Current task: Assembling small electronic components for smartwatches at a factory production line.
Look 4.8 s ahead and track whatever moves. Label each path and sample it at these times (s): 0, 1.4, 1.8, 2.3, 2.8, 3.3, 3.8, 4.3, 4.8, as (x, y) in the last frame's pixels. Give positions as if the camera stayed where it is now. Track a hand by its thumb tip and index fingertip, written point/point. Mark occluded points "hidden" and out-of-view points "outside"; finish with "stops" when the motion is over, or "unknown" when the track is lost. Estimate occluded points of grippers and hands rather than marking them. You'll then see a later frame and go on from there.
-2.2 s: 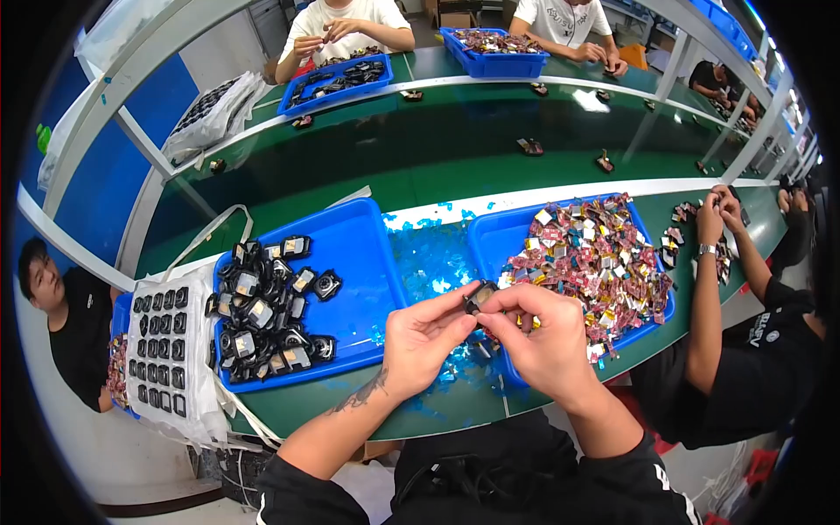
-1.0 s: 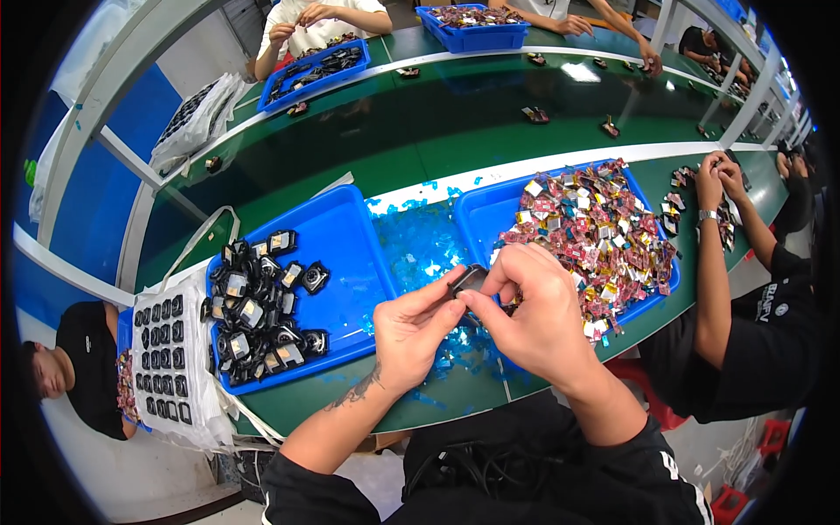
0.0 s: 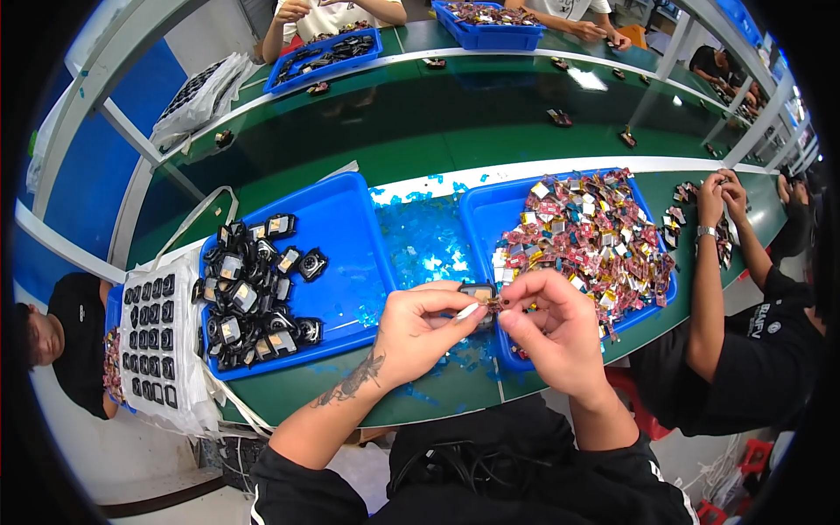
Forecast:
black watch case with attached circuit board: (478, 297) (457, 142) (528, 141) stops
black watch case: (312, 264) (319, 262) (338, 230) (409, 252) (406, 265) (414, 274) (410, 266) (412, 276) (425, 265)
red circuit board with battery: hidden hidden hidden hidden (510, 254) (503, 267) (495, 281) (487, 295) (471, 280)
left hand: (476, 317)/(481, 302) (326, 275)/(311, 250) (345, 239)/(345, 220) (405, 246)/(412, 219) (416, 274)/(424, 258) (435, 291)/(437, 283) (433, 287)/(430, 278) (449, 277)/(446, 271) (438, 276)/(438, 231)
right hand: (503, 315)/(508, 295) (457, 152)/(469, 129) (498, 157)/(502, 150) (552, 239)/(554, 219) (515, 250)/(506, 238) (444, 293)/(452, 287) (444, 283)/(455, 275) (489, 309)/(481, 286) (495, 259)/(494, 251)

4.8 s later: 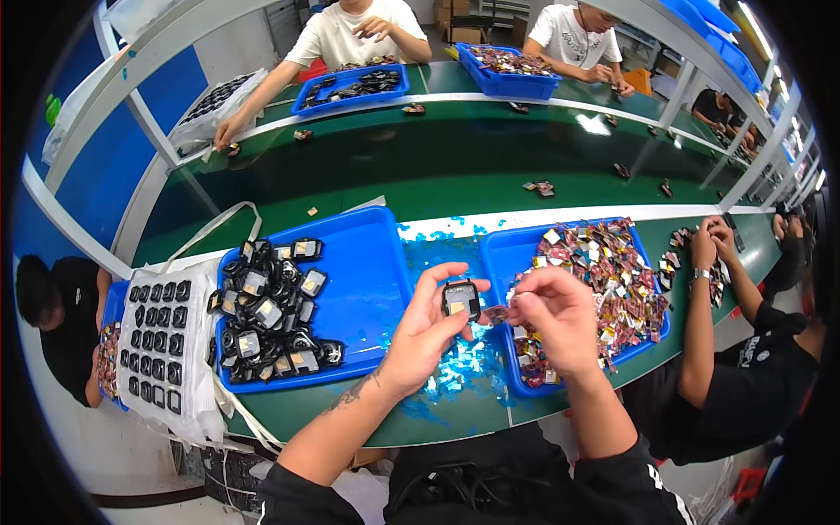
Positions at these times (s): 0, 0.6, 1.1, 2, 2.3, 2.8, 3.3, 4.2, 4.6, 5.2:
black watch case: (459, 299) (432, 320) (434, 313) (486, 305) (487, 307) (489, 313) (477, 309) (489, 334) (498, 318) (504, 328)
red circuit board with battery: (496, 315) (461, 340) (440, 337) (490, 331) (491, 338) (487, 342) (501, 351) (502, 358) (503, 335) (500, 333)
left hand: (467, 310)/(467, 270) (437, 318)/(437, 300) (426, 301)/(434, 282) (480, 333)/(490, 284) (481, 334)/(492, 286) (478, 334)/(486, 279) (472, 337)/(499, 313) (493, 363)/(502, 344) (499, 349)/(513, 326) (497, 350)/(512, 312)
right hand: (519, 298)/(517, 291) (459, 328)/(461, 317) (455, 317)/(453, 306) (498, 323)/(500, 312) (500, 324)/(501, 317) (493, 323)/(525, 315) (502, 339)/(509, 328) (521, 349)/(521, 340) (513, 337)/(529, 316) (511, 336)/(533, 315)

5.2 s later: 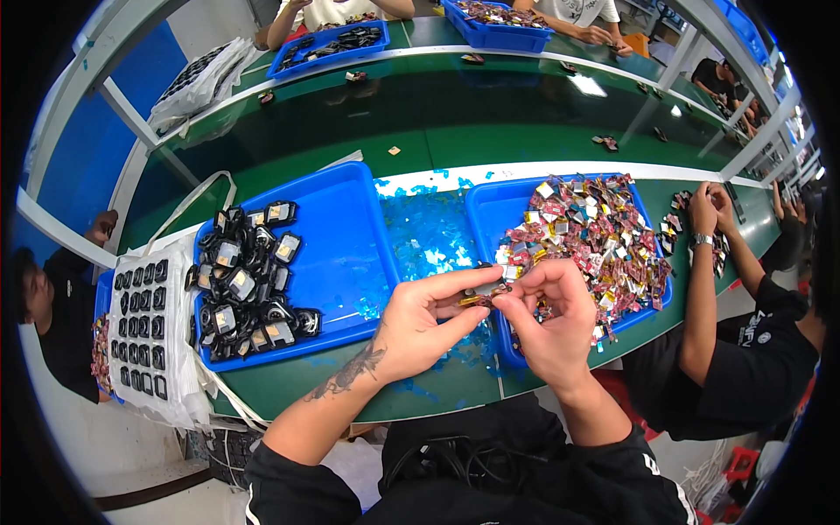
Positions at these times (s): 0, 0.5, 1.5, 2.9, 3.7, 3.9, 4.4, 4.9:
black watch case: (491, 289) (467, 273) (545, 136) stops
red circuit board with battery: (487, 294) (468, 276) (545, 138) stops
black watch case: (287, 247) (287, 247) (306, 223) (452, 263) (427, 260) (409, 255) (455, 266) (448, 249)
red circuit board with battery: hidden hidden hidden (514, 269) (457, 297) (461, 301) (471, 310) (459, 280)
left hand: (482, 313)/(497, 271) (473, 297)/(466, 231) (310, 220)/(305, 204) (481, 316)/(488, 277) (438, 286)/(438, 277) (414, 275)/(415, 271) (454, 292)/(468, 274) (449, 272)/(446, 220)
right hand: (497, 298)/(522, 274) (478, 288)/(483, 245) (749, 225)/(682, 265) (521, 282)/(523, 276) (461, 281)/(472, 265) (447, 309)/(449, 291) (479, 291)/(472, 271) (473, 273)/(471, 258)

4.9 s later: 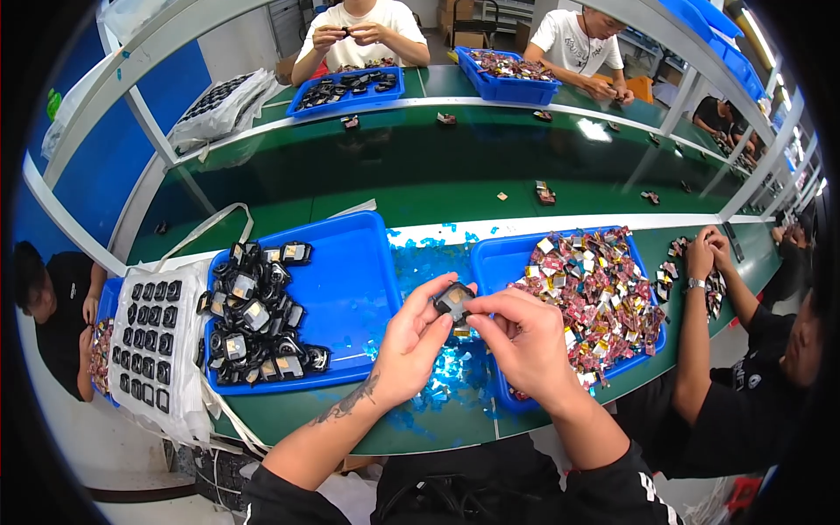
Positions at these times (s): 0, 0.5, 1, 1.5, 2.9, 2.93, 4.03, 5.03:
black watch case: (454, 301) (446, 302) (447, 304) (450, 306) (461, 325) (462, 324) (474, 320) (533, 344)
red circuit board with battery: (462, 328) (447, 340) (450, 339) (455, 339) (480, 343) (480, 341) (479, 333) hidden
left hand: (453, 321)/(453, 273) (457, 324)/(467, 283) (461, 325)/(470, 284) (462, 328)/(472, 287) (480, 349)/(483, 339) (482, 346)/(485, 338) (468, 346)/(485, 309) (396, 314)/(408, 321)
right hand: (475, 322)/(474, 309) (474, 316)/(474, 308) (470, 317)/(472, 308) (473, 318)/(472, 314) (506, 337)/(505, 327) (505, 337)/(505, 326) (486, 336)/(507, 323) (546, 368)/(561, 338)

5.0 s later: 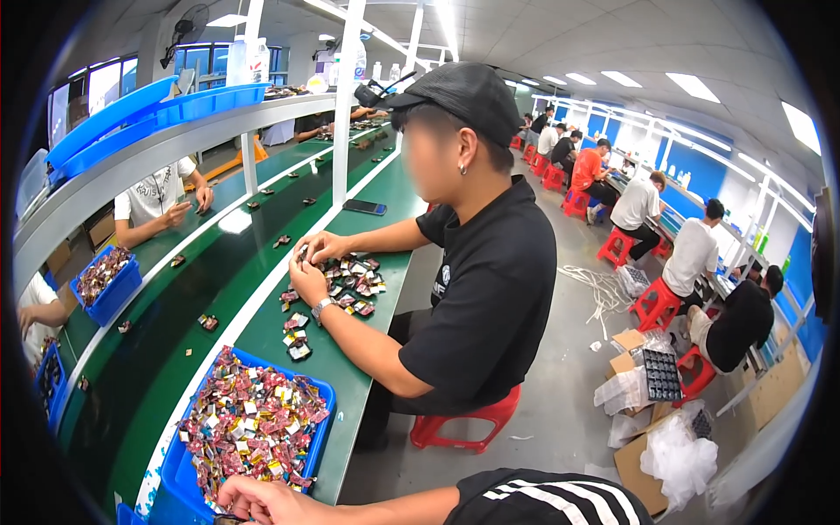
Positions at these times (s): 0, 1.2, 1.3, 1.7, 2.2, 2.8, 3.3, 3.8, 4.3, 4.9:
black watch case: (230, 518) (124, 459) (124, 463) (126, 432) stops
red circuit board with battery: hidden (127, 462) (127, 468) (126, 437) stops
red circuit board with battery: hidden hidden hidden hidden hidden hidden (222, 424) (200, 405) (203, 462) outside
right hand: outside/(226, 506) (149, 433)/(146, 417) (148, 442)/(151, 428) (177, 411)/(179, 404) (204, 432)/(194, 420) (207, 393)/(209, 386) (222, 433)/(223, 418) (195, 399)/(196, 396) outside outside

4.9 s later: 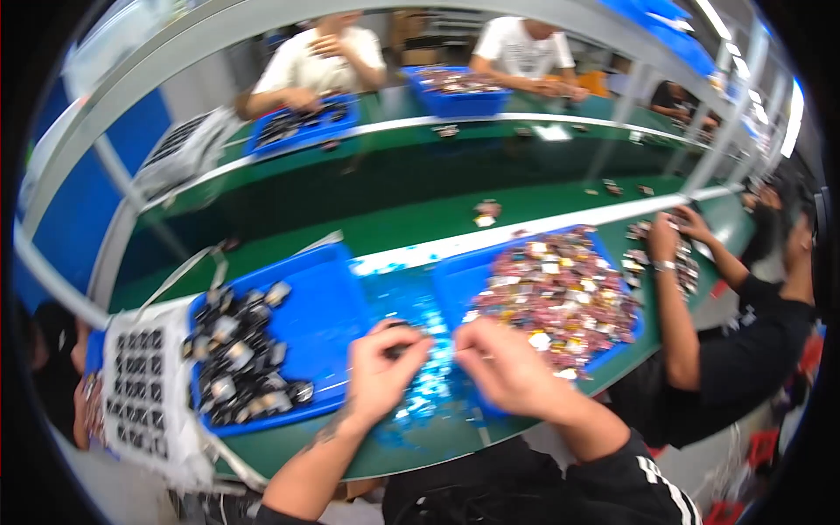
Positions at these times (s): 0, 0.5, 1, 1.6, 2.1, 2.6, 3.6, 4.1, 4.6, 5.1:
black watch case: (398, 337) (390, 338) (418, 327) (411, 331) (427, 322) (431, 327) (420, 324) (424, 331) (433, 345) (430, 327)
red circuit board with battery: (465, 344) (409, 357) (433, 355) (425, 371) (441, 345) (442, 355) (439, 350) (438, 358) (442, 352) (430, 335)
left hand: (429, 348)/(426, 347) (384, 335)/(391, 316) (421, 342)/(419, 304) (419, 333)/(421, 315) (421, 342)/(423, 321) (429, 355)/(424, 316) (410, 345)/(404, 315) (426, 354)/(437, 336) (436, 366)/(435, 356) (430, 353)/(429, 321)
right hand: (466, 360)/(457, 349) (416, 352)/(419, 337) (439, 343)/(440, 328) (429, 357)/(427, 347) (448, 340)/(442, 330) (441, 343)/(441, 330) (454, 344)/(465, 327) (454, 359)/(445, 348) (460, 362)/(462, 357) (444, 345)/(454, 325)

